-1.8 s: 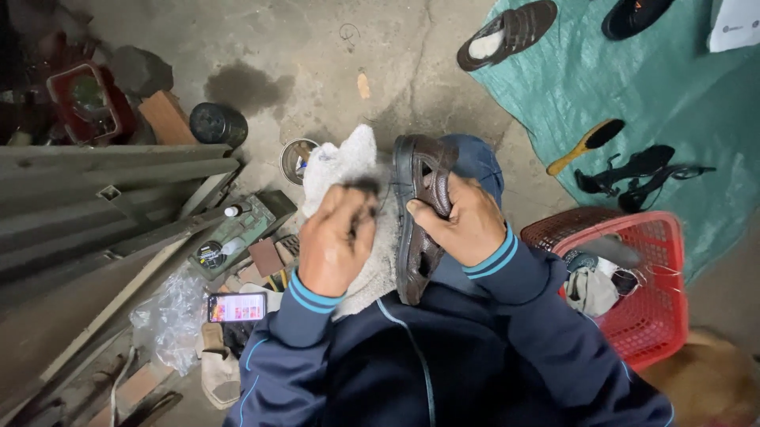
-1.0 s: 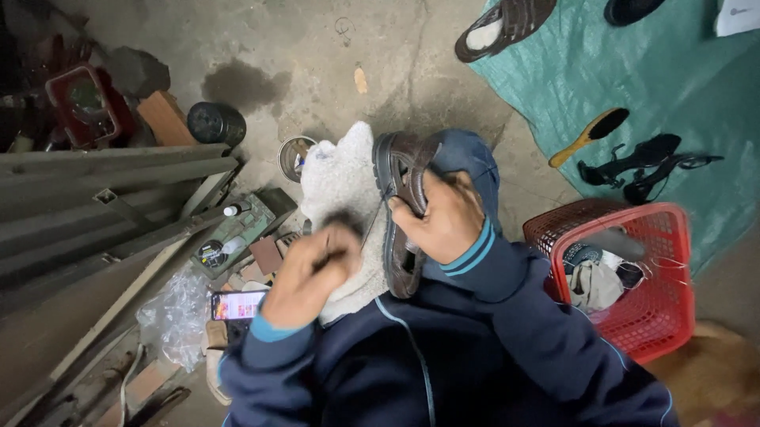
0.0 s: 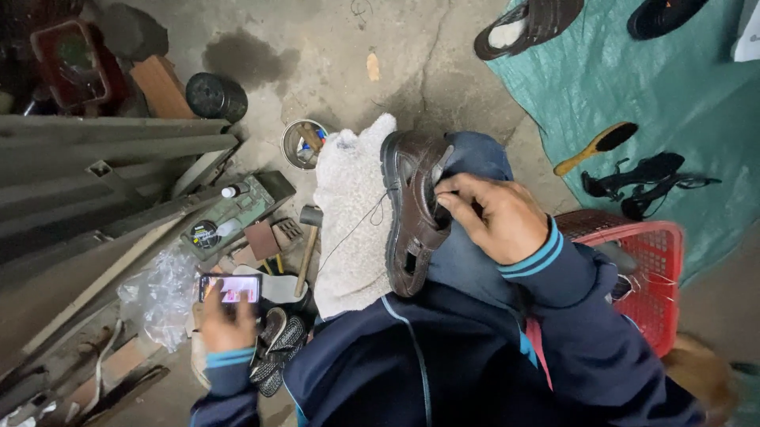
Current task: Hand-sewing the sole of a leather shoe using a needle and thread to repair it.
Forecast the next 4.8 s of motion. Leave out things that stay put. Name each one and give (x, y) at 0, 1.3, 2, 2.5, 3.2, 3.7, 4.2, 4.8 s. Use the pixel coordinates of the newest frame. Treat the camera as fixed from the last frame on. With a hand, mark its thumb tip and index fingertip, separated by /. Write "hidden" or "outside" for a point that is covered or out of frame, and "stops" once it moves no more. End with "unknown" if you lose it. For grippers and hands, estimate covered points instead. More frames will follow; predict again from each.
brown leather sandal shoe: (412, 212) (417, 208) (416, 207) (412, 205) (416, 208) (410, 209) (425, 211) (456, 236)
wooden-handled sewing awl: hidden hidden hidden hidden hidden hidden (334, 258) (400, 274)
dark sewing thread: (363, 216) (390, 196) hidden hidden hidden hidden (384, 206) (423, 252)
left hand: (255, 287)/(228, 274) (387, 216)/(396, 207) (389, 226)/(394, 203) (389, 220)/(394, 197) (384, 217)/(397, 197) (369, 220)/(377, 203) (344, 274)/(330, 234) (377, 295)/(404, 266)
right hand: (445, 198)/(438, 191) (437, 180)/(446, 186) (557, 167)/(548, 201) (436, 195)/(417, 186) (443, 196)/(449, 214) (454, 198)/(437, 192) (434, 223)/(429, 219) (470, 263)/(460, 246)

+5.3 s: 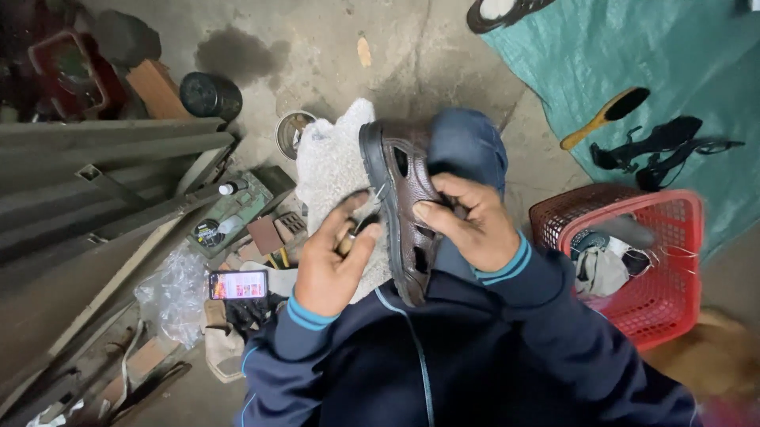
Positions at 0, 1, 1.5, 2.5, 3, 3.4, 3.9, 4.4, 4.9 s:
brown leather sandal shoe: (407, 209) (412, 191) (411, 192) (400, 194) (396, 195) stops
wooden-handled sewing awl: (354, 230) (326, 210) (372, 212) (365, 203) (342, 209) (329, 184) (347, 198) (363, 201) (365, 195)
dark sewing thread: (380, 193) (358, 186) stops
left hand: (368, 230)/(369, 211) (345, 209)/(343, 198) (351, 248)/(374, 210) (346, 242)/(365, 201) (363, 209)/(355, 185) (347, 181)/(348, 184) (339, 216)/(350, 190) (347, 233)/(369, 206) (343, 227)/(369, 197)
right hand: (411, 206)/(410, 194) (409, 195)/(402, 182) (408, 196)/(399, 182) (397, 199)/(408, 203) (391, 192)/(397, 189) (391, 190)/(402, 191) (393, 191)/(403, 190) (397, 196)/(405, 193) (390, 200)/(396, 196)

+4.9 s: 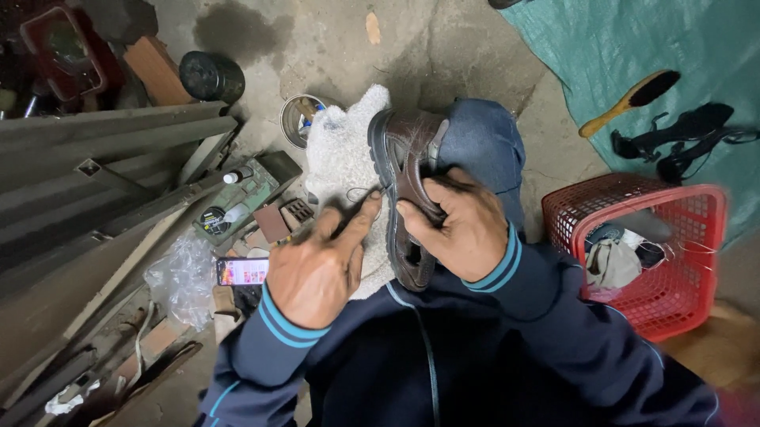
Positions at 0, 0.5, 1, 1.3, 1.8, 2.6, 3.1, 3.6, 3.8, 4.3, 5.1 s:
wooden-handled sewing awl: (376, 197) hidden hidden hidden hidden hidden hidden hidden hidden hidden (378, 182)
dark sewing thread: (357, 192) (357, 192) (357, 192) (357, 192) (357, 192) (357, 192) (473, 148) (433, 195) (432, 197) hidden hidden
left hand: (353, 231)/(380, 199) (355, 224)/(382, 201) (353, 213)/(391, 184) (357, 216)/(393, 187) (362, 206)/(397, 183) (366, 199)/(380, 188) (354, 198)/(363, 184) (357, 198)/(361, 197) (358, 194)/(363, 192) (373, 185)/(369, 191) (385, 181)/(369, 188)
right hand: (402, 202)/(408, 196) (403, 199)/(406, 197) (403, 193)/(409, 184) (401, 191)/(409, 182) (398, 190)/(409, 177) (401, 201)/(412, 189) (534, 148)/(541, 138) (460, 193)/(452, 190) (465, 185)/(454, 185) (419, 175)/(409, 166) (433, 171)/(423, 153)

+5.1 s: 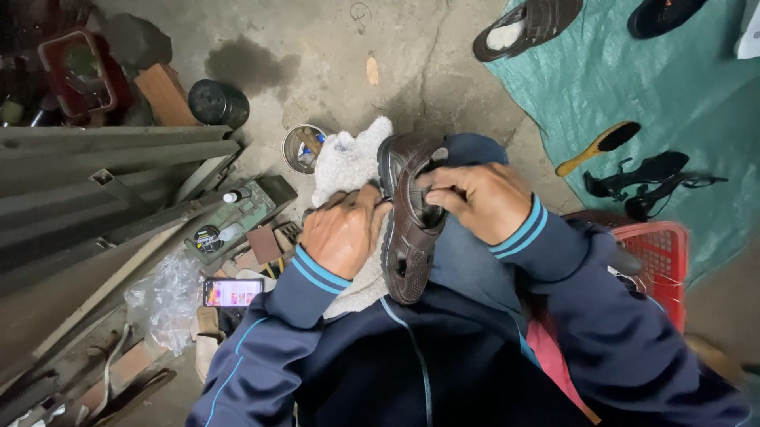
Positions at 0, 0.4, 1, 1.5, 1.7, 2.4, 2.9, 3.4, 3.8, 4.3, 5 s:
wooden-handled sewing awl: (380, 202) (377, 200) (294, 243) hidden hidden hidden hidden (350, 242) (348, 266) (345, 295) hidden
dark sewing thread: hidden (420, 195) (353, 214) (370, 208) (369, 211) (377, 218) (371, 206) (382, 213) (386, 228) (367, 230) (351, 232)
left hand: (387, 201)/(371, 208) (391, 206)/(368, 201) (330, 243)/(286, 241) (414, 244)/(355, 174) (400, 251)/(349, 177) (374, 227)/(373, 248) (371, 219)/(365, 250) (363, 227)/(367, 225) (374, 216)/(383, 202) (377, 287)/(372, 286) (225, 365)/(218, 373)
right hand: (431, 194)/(422, 178) (425, 188)/(418, 181) (414, 194)/(418, 192) (486, 183)/(503, 182) (471, 194)/(473, 172) (394, 212)/(416, 199) (399, 207)/(415, 200) (407, 213)/(426, 201) (407, 214)/(421, 190) (403, 214)/(427, 197) (422, 198)/(416, 194)

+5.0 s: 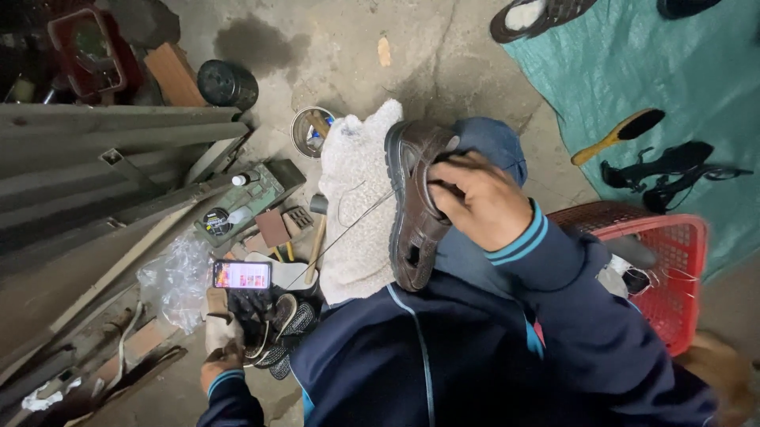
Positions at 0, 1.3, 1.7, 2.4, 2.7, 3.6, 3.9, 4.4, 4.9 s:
brown leather sandal shoe: (417, 204) (426, 199) (423, 200) (426, 203) (429, 205) (425, 203) (437, 204) stops
wooden-handled sewing awl: hidden (377, 243) (371, 239) (375, 237) (372, 231) (353, 239) (324, 232) (390, 229) (401, 211)
dark sewing thread: (360, 219) hidden hidden hidden hidden hidden (382, 215) (409, 206) hidden
left hand: (234, 346)/(228, 353) (404, 226)/(407, 216) (390, 218)/(401, 202) (388, 215)/(404, 198) (388, 208)/(403, 198) (377, 221)/(385, 226) (346, 219)/(349, 199) (381, 259)/(384, 222) (385, 240)/(402, 213)
right hand: (433, 187)/(427, 182) (541, 151)/(553, 167) (450, 185)/(433, 168) (449, 188)/(449, 199) (458, 196)/(462, 206) (438, 223)/(436, 204) (433, 216)/(430, 197) (437, 213)/(424, 200) (438, 212)/(422, 198)

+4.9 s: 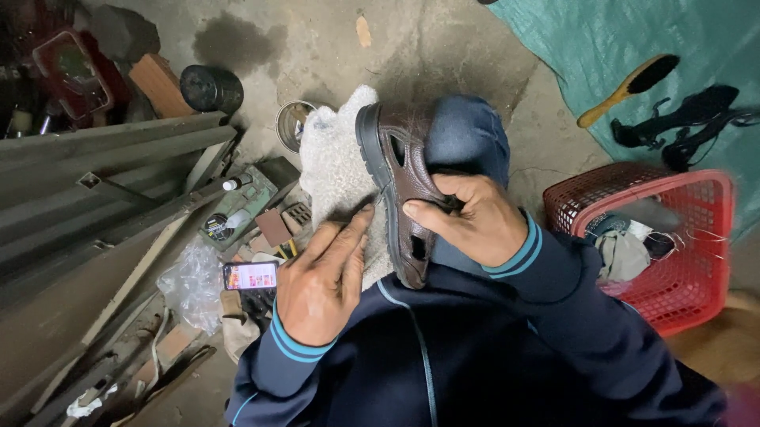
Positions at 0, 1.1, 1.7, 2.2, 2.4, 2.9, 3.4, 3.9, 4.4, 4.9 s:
brown leather sandal shoe: (405, 193) (401, 194) (394, 194) (393, 194) (397, 194) (398, 189) (398, 190) (394, 194) stops
left hand: (354, 239)/(368, 209) (348, 242)/(372, 222) (338, 235)/(365, 209) (335, 230)/(370, 201) (340, 222)/(374, 202) (344, 219)/(380, 192) (360, 213)/(386, 192) (352, 206)/(348, 204) (352, 206)/(348, 212) (353, 208)/(354, 212)
right hand: (409, 204)/(395, 190) (402, 208)/(398, 206) (390, 201)/(395, 205) (388, 200)/(394, 205) (391, 201)/(394, 199) (393, 198)/(390, 190) (393, 197)/(390, 188) (499, 127)/(508, 135) (417, 181)/(416, 177) (425, 189)/(431, 192)

